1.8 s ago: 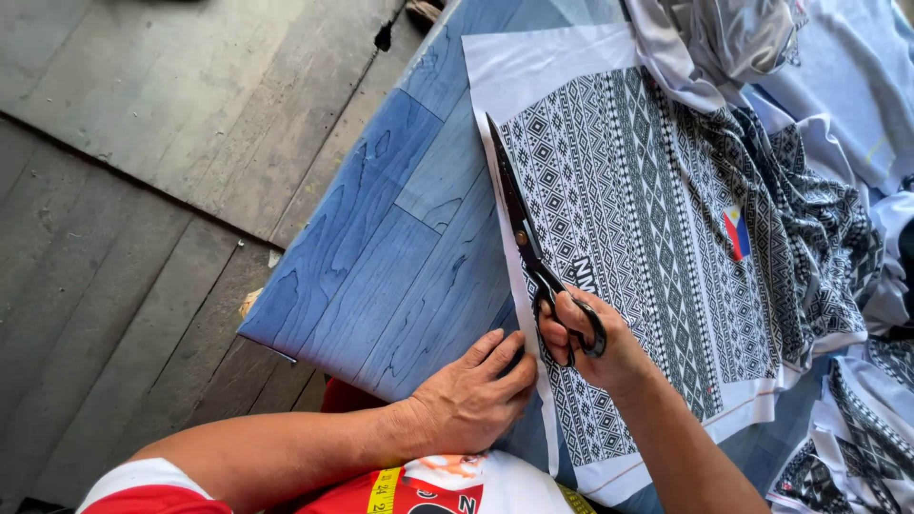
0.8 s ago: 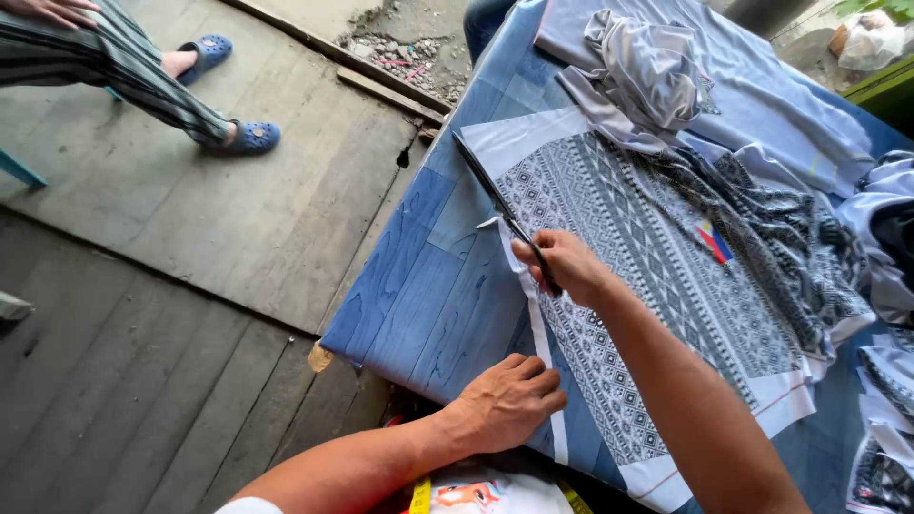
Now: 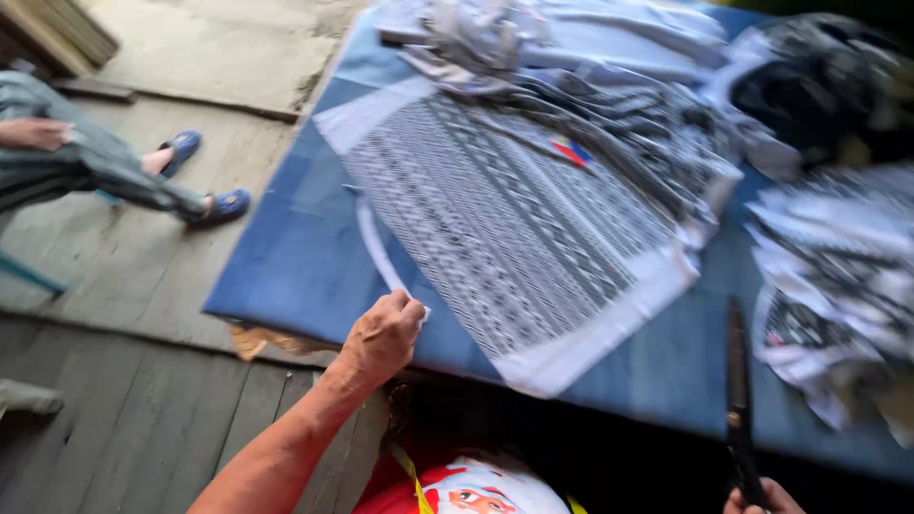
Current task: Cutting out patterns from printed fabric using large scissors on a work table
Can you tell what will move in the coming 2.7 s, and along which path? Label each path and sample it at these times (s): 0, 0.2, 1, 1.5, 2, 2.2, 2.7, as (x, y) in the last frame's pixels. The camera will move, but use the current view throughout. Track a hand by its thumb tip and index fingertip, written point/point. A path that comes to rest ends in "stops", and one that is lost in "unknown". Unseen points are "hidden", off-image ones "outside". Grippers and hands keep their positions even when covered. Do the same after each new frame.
large black scissors: (738, 417) outside outside outside (649, 382) (607, 258) (689, 221)
thin white fabric strip: (383, 260) (474, 312) outside hidden hidden hidden hidden
patterned fabric panel with NMR1 print: (471, 236) (471, 236) (471, 236) (471, 236) (485, 236) (462, 255) (439, 256)
left hand: (415, 325)/(419, 324) (523, 377)/(533, 382) outside outside (435, 222)/(417, 177) (410, 252)/(392, 199) (454, 133)/(451, 117)
right hand: (730, 493)/(715, 479) outside outside unknown

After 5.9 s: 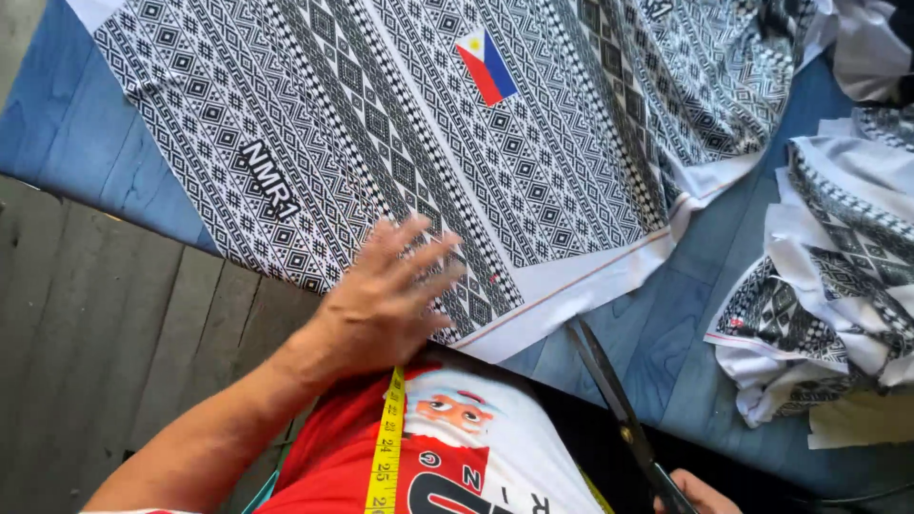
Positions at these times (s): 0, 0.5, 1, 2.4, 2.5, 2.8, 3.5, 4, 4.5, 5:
large black scissors: hidden (605, 412) (603, 405) (583, 377) (584, 378) (574, 363) (566, 348) (562, 336) (546, 312) (540, 296)
left hand: (450, 320)/(459, 273) (490, 362)/(515, 341) (481, 356)/(513, 341) (480, 362)/(509, 340) (481, 364)/(509, 340) (480, 372)/(509, 342) (479, 363)/(509, 343) (476, 386)/(506, 348) (475, 371)/(508, 350) (477, 360)/(506, 353)

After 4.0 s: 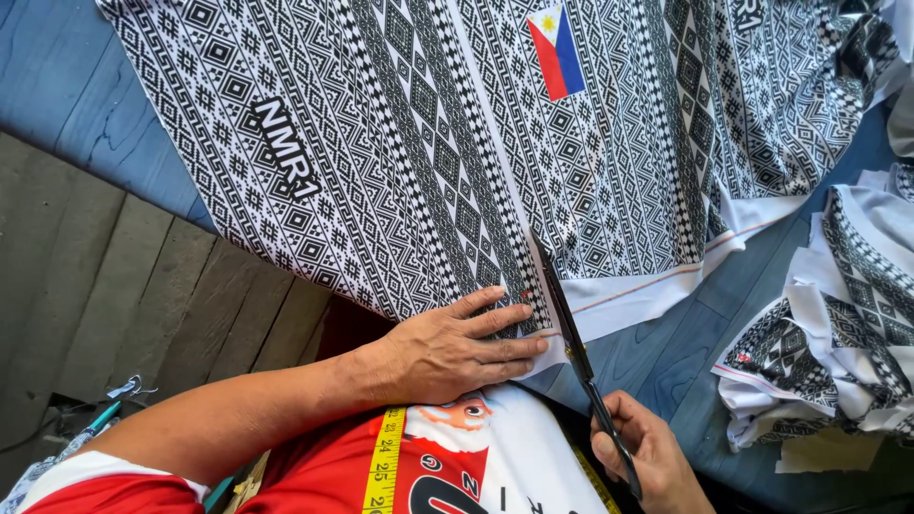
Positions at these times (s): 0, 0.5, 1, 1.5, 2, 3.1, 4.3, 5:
large black scissors: (577, 354) (571, 333) (569, 317) (563, 309) (557, 296) (548, 272) (541, 239) (529, 205)
patterned fabric panel with NMR1 print: (343, 143) (340, 145) (343, 142) (342, 136) (340, 129) (339, 125) (328, 112) (324, 109)
left hand: (495, 407)/(527, 367) (492, 388)/(527, 368) (496, 377)/(525, 371) (484, 368)/(526, 364) (284, 133)/(233, 14) (283, 127)/(235, 15) (285, 130)/(231, 13) (286, 134)/(227, 10)
right hand: (596, 436)/(598, 434) (588, 412)/(590, 411) (592, 391)/(590, 393) (582, 390)/(594, 393) (585, 374)/(579, 379) (574, 347)/(563, 352) (568, 311)/(559, 319) (555, 280)/(549, 288)

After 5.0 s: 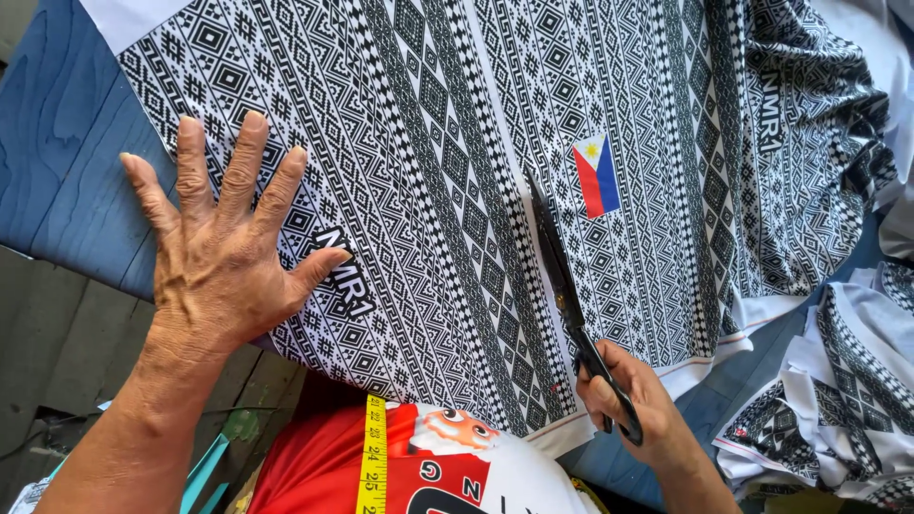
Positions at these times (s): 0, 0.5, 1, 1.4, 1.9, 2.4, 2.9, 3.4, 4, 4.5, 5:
large black scissors: (568, 303) (566, 289) (558, 261) (553, 237) (548, 225) (540, 201) (536, 189) (532, 157) (524, 137) (514, 112) (510, 95)
patterned fabric panel with NMR1 print: (393, 236) (393, 237) (393, 235) (393, 232) (393, 229) (389, 228) (387, 225) (388, 223) stops
right hand: (596, 387)/(584, 380) (589, 369)/(587, 366) (582, 344)/(578, 343) (580, 317)/(567, 318) (575, 305)/(566, 309) (570, 281)/(561, 288) (568, 273)/(554, 280) (566, 233)/(552, 250) (567, 207)/(545, 235) (555, 183)/(545, 219) (550, 161)/(540, 200)

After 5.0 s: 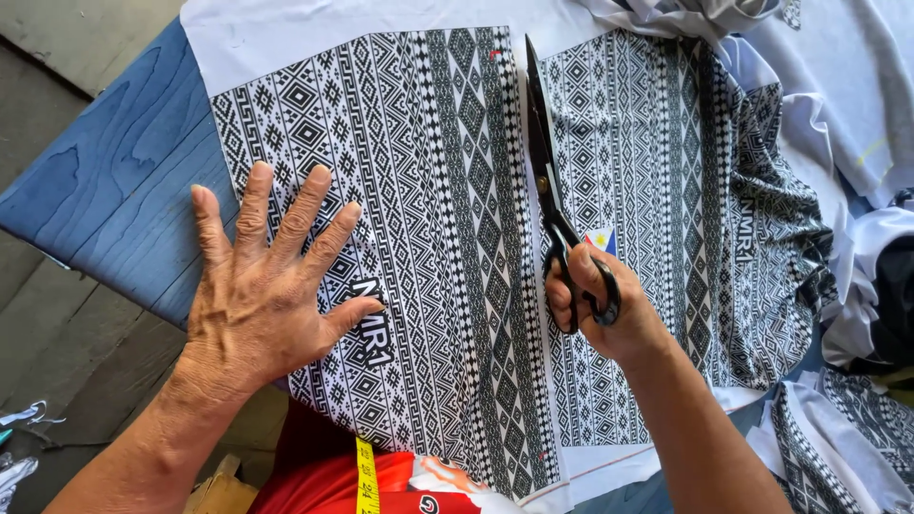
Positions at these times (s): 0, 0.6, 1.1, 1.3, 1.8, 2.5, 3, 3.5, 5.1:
large black scissors: (547, 186) (543, 150) (542, 97) (533, 134) (726, 492) outside (515, 467) (499, 486) (617, 482)
patterned fabric panel with NMR1 print: (410, 271) (413, 274) (425, 277) (408, 315) (546, 474) outside stops
patterned fabric sheet with Philippine flag: (685, 243) (685, 243) (685, 243) (685, 243) (685, 243) (644, 273) (567, 292) (551, 301) (552, 287)
left hand: (387, 311)/(358, 203) (385, 310)/(357, 209) (384, 324)/(366, 245) (351, 328)/(348, 307) outside (631, 250)/(670, 173) (398, 278)/(431, 162) (386, 193)/(379, 112) unknown
right hand: (577, 248)/(559, 278) (577, 202)/(550, 237) (551, 137)/(562, 171) (514, 173)/(535, 193) outside outside outside outside outside

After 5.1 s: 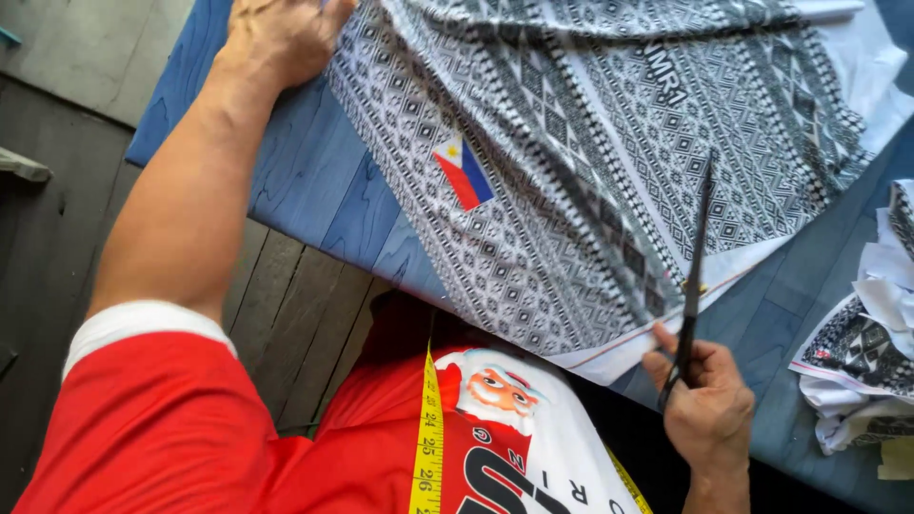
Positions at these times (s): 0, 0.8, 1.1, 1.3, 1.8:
large black scissors: (693, 293) (680, 300) (685, 318) (685, 324) (756, 330)
patterned fabric sheet with Philippine flag: (586, 143) (573, 128) (566, 126) (567, 117) (591, 105)
right hand: (650, 356)/(676, 346) (651, 375)/(660, 369) (675, 391)/(664, 388) (686, 403)/(682, 403) (745, 398)/(739, 396)

